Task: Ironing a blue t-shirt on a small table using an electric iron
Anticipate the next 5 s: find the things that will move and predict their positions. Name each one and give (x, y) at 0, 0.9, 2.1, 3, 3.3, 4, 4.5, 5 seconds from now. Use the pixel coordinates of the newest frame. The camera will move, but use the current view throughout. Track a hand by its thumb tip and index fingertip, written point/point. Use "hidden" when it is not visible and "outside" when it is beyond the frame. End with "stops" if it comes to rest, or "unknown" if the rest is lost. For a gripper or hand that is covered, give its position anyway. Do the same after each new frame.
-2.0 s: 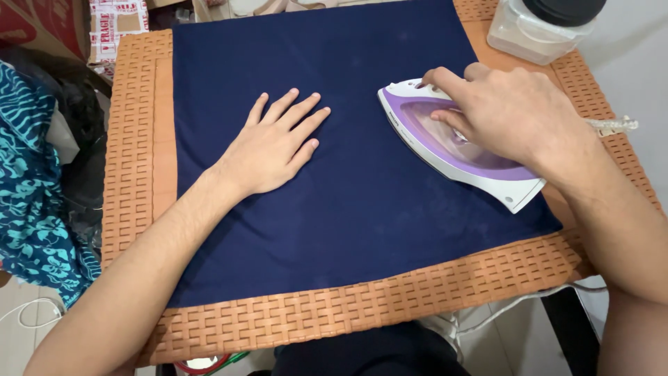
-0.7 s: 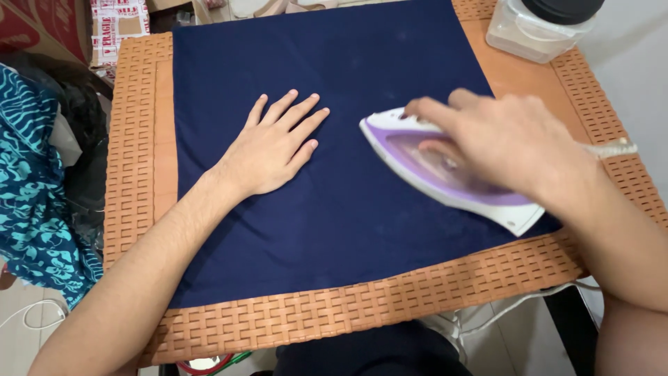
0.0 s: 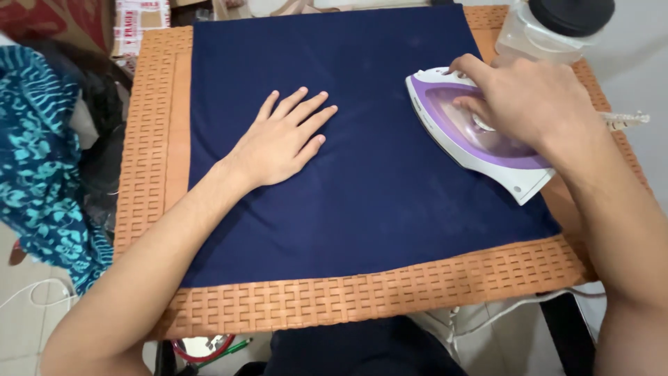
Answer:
white and purple electric iron: (481, 133) (472, 153) (481, 141) (479, 147) (478, 157) (478, 149) stops
left hand: (321, 137)/(333, 108) (313, 172)/(317, 128) stops
right hand: (459, 97)/(463, 68) (445, 129)/(442, 95) (455, 114)/(458, 78) (453, 119)/(455, 87) (450, 131)/(448, 96) (450, 123)/(451, 90) (455, 118)/(458, 82) (456, 119)/(456, 83)

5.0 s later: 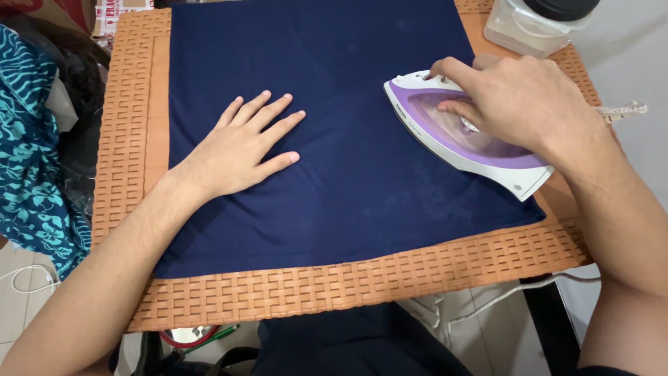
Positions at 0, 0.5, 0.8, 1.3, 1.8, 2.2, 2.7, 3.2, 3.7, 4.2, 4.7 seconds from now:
white and purple electric iron: (468, 134) (465, 143) (462, 148) (459, 154) (452, 173) (451, 175) (474, 123) (462, 145) (451, 173) (459, 143) (469, 133)
right hand: (443, 107)/(445, 70) (437, 116)/(437, 81) (434, 121)/(432, 87) (431, 131)/(424, 98) (423, 154)/(409, 121) (419, 156)/(407, 123) (449, 94)/(453, 60) (436, 120)/(432, 87) (420, 155)/(408, 121) (432, 117)/(428, 85) (442, 105)/(442, 73)

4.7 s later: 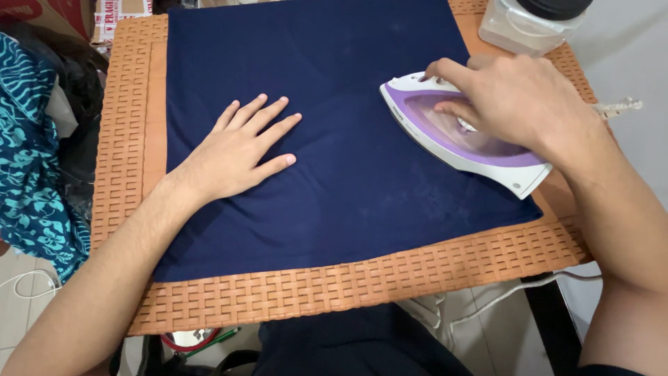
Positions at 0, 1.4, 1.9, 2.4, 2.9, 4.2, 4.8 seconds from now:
white and purple electric iron: (466, 134) (456, 155) (451, 163) (472, 122) (467, 138) (465, 137) (472, 128)
right hand: (438, 106)/(437, 75) (429, 133)/(419, 101) (421, 140)/(416, 105) (446, 89)/(452, 54) (439, 110)/(443, 72) (436, 110)/(440, 75) (445, 101)/(450, 64)

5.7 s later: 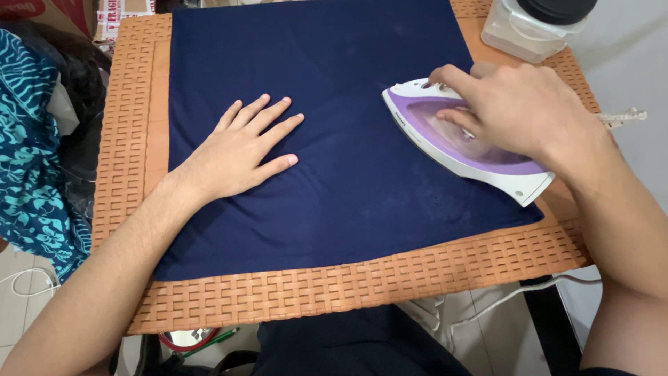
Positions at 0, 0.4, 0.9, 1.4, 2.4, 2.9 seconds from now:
white and purple electric iron: (469, 141) (464, 151) (474, 126) (475, 128) (448, 185) (464, 146)
right hand: (442, 115)/(442, 79) (434, 128)/(428, 92) (447, 98)/(452, 64) (450, 101)/(453, 66) (414, 170)/(404, 133) (436, 118)/(437, 82)

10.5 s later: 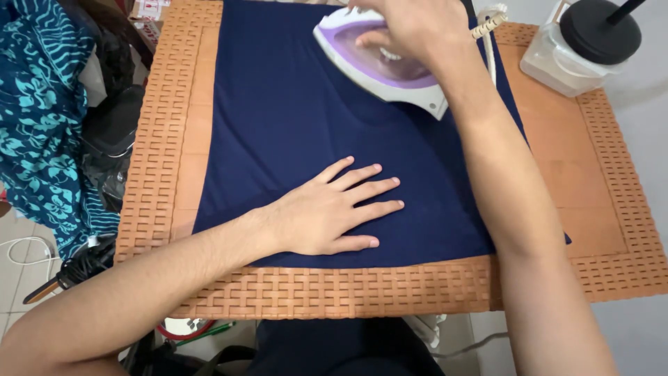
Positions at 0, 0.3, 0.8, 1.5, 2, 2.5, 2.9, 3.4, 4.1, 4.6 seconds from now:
white and purple electric iron: (388, 61) (385, 89) (399, 176) (403, 234) (410, 203) (416, 185) (406, 230) (405, 217) (415, 192) (403, 228)
left hand: (375, 246)/(400, 207) (382, 278)/(407, 238) (342, 149)/(339, 143) (326, 176)/(338, 138) (325, 175)/(337, 138) (321, 168)/(337, 138) stops
right hand: (360, 48)/(354, 8) (358, 83)/(346, 46) (369, 186)/(343, 149) (381, 258)/(348, 239) (379, 217)/(347, 182) (386, 196)/(359, 158) (375, 260)/(346, 233) (379, 237)/(349, 204) (382, 202)/(355, 164) (376, 244)/(348, 214)

